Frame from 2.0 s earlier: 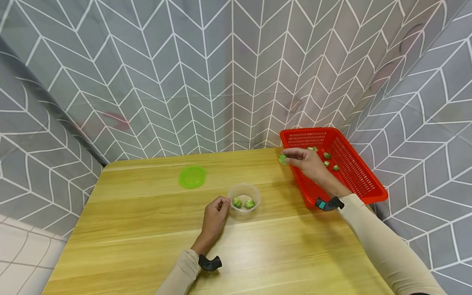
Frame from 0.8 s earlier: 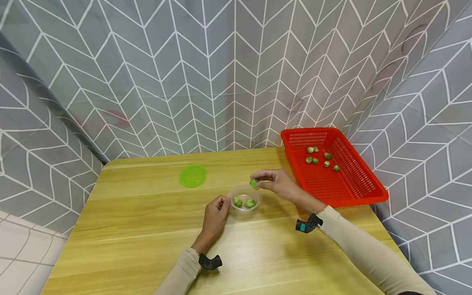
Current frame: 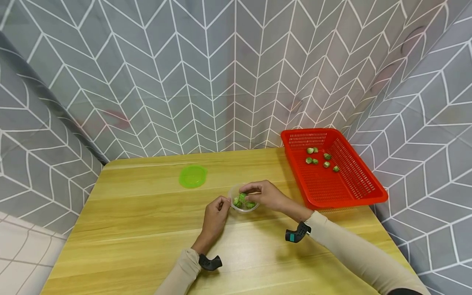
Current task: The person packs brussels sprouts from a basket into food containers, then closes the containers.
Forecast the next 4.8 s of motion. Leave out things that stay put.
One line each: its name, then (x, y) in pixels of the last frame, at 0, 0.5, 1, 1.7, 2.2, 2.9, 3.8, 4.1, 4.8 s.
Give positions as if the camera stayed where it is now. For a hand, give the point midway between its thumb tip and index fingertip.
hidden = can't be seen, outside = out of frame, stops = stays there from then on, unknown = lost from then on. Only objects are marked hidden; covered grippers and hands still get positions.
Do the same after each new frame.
right hand: (241, 197) (238, 202) (237, 207) (238, 205) (240, 201) (246, 193) (265, 179) (272, 173) (293, 158)

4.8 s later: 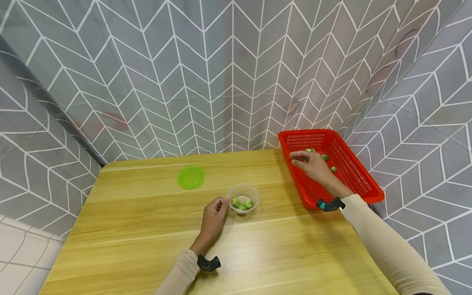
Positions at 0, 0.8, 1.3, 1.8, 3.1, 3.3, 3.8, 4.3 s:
right hand: (290, 159) (314, 150) (322, 151) (324, 151) (323, 155) stops

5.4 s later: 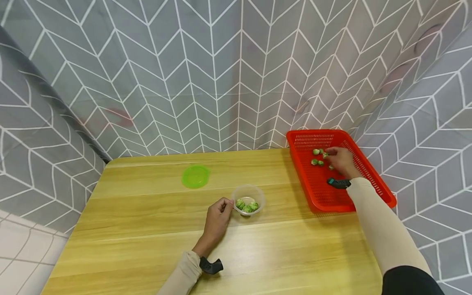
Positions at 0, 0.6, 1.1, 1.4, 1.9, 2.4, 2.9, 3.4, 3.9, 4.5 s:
green brussels sprout: (325, 154) (317, 152) (312, 153) (308, 152) (299, 153) (285, 161) (273, 169) (263, 176) (254, 183) (247, 190)
right hand: (326, 155) (317, 152) (312, 151) (308, 151) (299, 153) (285, 160) (273, 169) (262, 177) (253, 184) (245, 190)

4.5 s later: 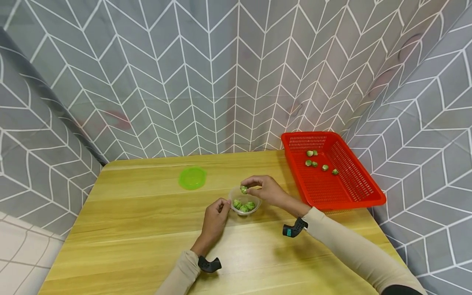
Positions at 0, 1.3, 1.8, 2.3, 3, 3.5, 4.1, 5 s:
right hand: (242, 190) (238, 198) (242, 193) (248, 190) (259, 183) (270, 177) (285, 169) (302, 161)

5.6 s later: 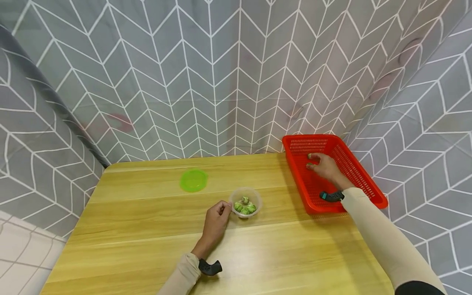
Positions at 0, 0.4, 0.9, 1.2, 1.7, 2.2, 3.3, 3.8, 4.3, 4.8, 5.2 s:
green brussels sprout: (308, 166) (308, 166) (308, 166) (309, 165) (308, 164) (308, 164) (307, 162) (307, 159) (305, 156) (297, 154) (290, 156)
right hand: (309, 161) (310, 161) (310, 162) (309, 164) (308, 165) (307, 164) (308, 162) (307, 160) (304, 157) (296, 155) (289, 158)

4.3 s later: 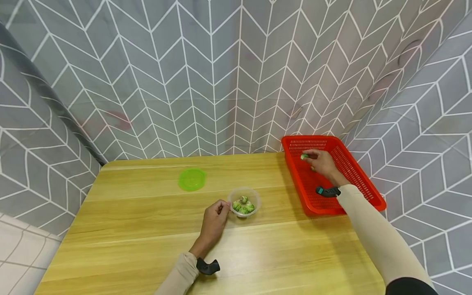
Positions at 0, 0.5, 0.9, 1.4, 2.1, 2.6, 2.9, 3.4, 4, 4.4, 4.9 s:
green brussels sprout: (305, 157) (297, 155) (290, 157) (281, 163) (262, 176) (251, 186) (248, 190) (244, 195) (243, 200) stops
right hand: (303, 157) (295, 155) (288, 158) (279, 163) (259, 178) (248, 187) (244, 192) (240, 197) (239, 204) stops

